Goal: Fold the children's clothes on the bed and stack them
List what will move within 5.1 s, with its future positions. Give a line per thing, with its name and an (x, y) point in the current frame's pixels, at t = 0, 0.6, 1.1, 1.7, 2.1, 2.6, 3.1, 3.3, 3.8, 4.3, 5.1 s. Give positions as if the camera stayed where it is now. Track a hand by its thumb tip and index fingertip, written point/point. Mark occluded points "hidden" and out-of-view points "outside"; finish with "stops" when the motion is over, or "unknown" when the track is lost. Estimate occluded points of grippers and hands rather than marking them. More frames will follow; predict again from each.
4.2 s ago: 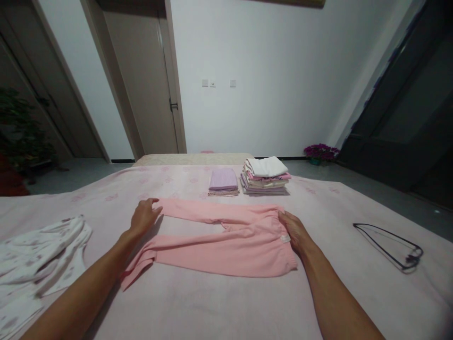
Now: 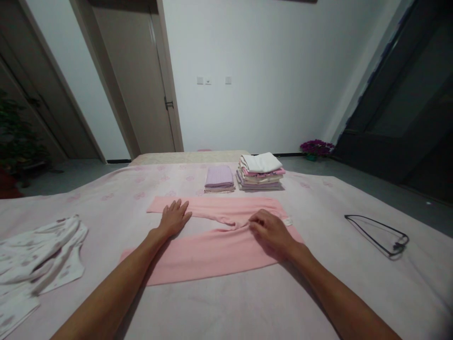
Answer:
left hand: (189, 213)/(188, 203) (169, 252)/(165, 251) (149, 260)/(138, 264) (131, 279)/(143, 262) (124, 276)/(132, 269) (160, 268)/(165, 264) (179, 286)/(189, 255) (175, 280)/(185, 255) (166, 257)/(164, 262) (161, 255)/(164, 246) (157, 272)/(163, 248)
right hand: (256, 225)/(251, 225) (240, 258)/(239, 263) (244, 264)/(243, 268) (254, 277)/(247, 279) (251, 277)/(242, 275) (264, 223)/(258, 217) (263, 227)/(262, 215) (269, 223)/(269, 213) (282, 220)/(287, 217) (280, 219)/(289, 214) (288, 217)/(291, 212)

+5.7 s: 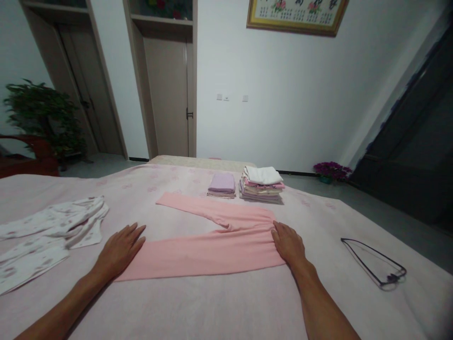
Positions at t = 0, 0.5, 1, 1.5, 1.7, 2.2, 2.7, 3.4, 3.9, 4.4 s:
left hand: (141, 239)/(144, 227) (140, 238)/(142, 228) (140, 238)/(142, 228) (140, 237)/(141, 228) (140, 237)/(141, 228) (139, 237)/(141, 228) (139, 237)/(142, 227) (139, 239)/(143, 228) (156, 199)/(157, 198) (166, 194)/(164, 192)
right hand: (275, 230)/(275, 223) (275, 230)/(275, 223) (275, 231)/(275, 223) (275, 231)/(275, 223) (275, 231)/(275, 223) (275, 231)/(275, 223) (275, 231)/(275, 223) (275, 230)/(275, 223) (277, 227)/(276, 222) (264, 210)/(261, 207)

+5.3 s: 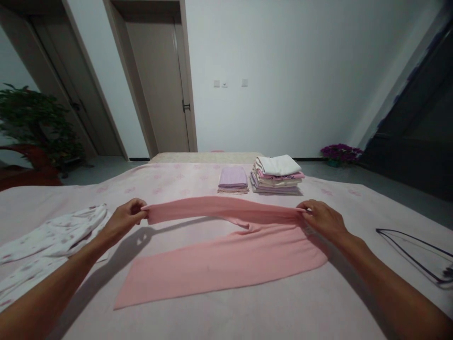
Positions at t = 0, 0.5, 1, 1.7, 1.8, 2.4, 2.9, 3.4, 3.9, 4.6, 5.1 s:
pink children's pants: (237, 243) (227, 254) (227, 257) (228, 248) (226, 229) (229, 226) stops
left hand: (151, 211)/(146, 210) (117, 280)/(113, 280) (131, 265)/(131, 263) (149, 229)/(147, 219) (150, 217)/(147, 209) (171, 226)/(171, 222) (188, 239)/(188, 237) (186, 238)/(187, 239) (183, 240)/(185, 242) stops
right hand: (302, 209)/(299, 210) (325, 243)/(319, 238) (318, 228)/(313, 230) (299, 211)/(301, 201) (298, 203)/(301, 195) (305, 218)/(300, 214) (295, 232)/(289, 230) (297, 229)/(292, 227) (304, 237)/(297, 236) (304, 240)/(298, 241) (293, 243)/(287, 245)

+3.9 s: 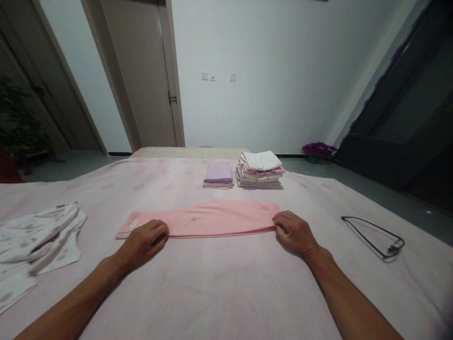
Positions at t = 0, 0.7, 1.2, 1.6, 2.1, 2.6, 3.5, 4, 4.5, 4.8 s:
left hand: (165, 236)/(167, 238) (164, 237)/(166, 239) (164, 238)/(166, 241) (169, 241)/(177, 239) (159, 222)/(163, 211) (163, 221)/(162, 210) (221, 199)/(216, 205) (221, 200)/(217, 207) (220, 198)/(219, 205) (222, 205)/(217, 209)
right hand: (282, 226)/(275, 226) (281, 230)/(276, 230) (272, 233)/(266, 235) (244, 233)/(236, 228) (238, 234)/(232, 234) (248, 211)/(244, 203) stops

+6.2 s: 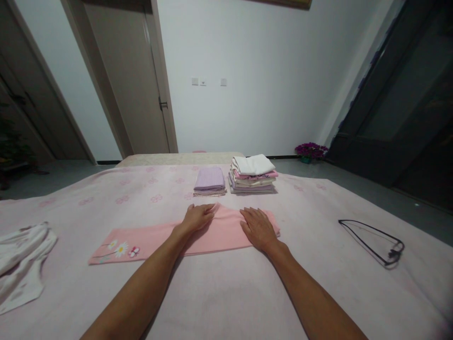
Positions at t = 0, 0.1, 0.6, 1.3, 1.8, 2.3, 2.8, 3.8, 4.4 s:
left hand: (212, 214)/(216, 205) (211, 213)/(216, 203) (225, 219)/(228, 211) (195, 242)/(201, 222) (142, 249)/(147, 229) (137, 247)/(142, 229) (134, 246)/(141, 230) (147, 252)/(155, 232) (139, 249)/(141, 230)
right hand: (243, 221)/(240, 212) (242, 222)/(240, 212) (240, 222)/(243, 207) (248, 219)/(252, 207) (246, 220)/(244, 210) (200, 253)/(199, 257) (202, 254)/(201, 258) (193, 261)/(190, 240) (239, 233)/(246, 219)

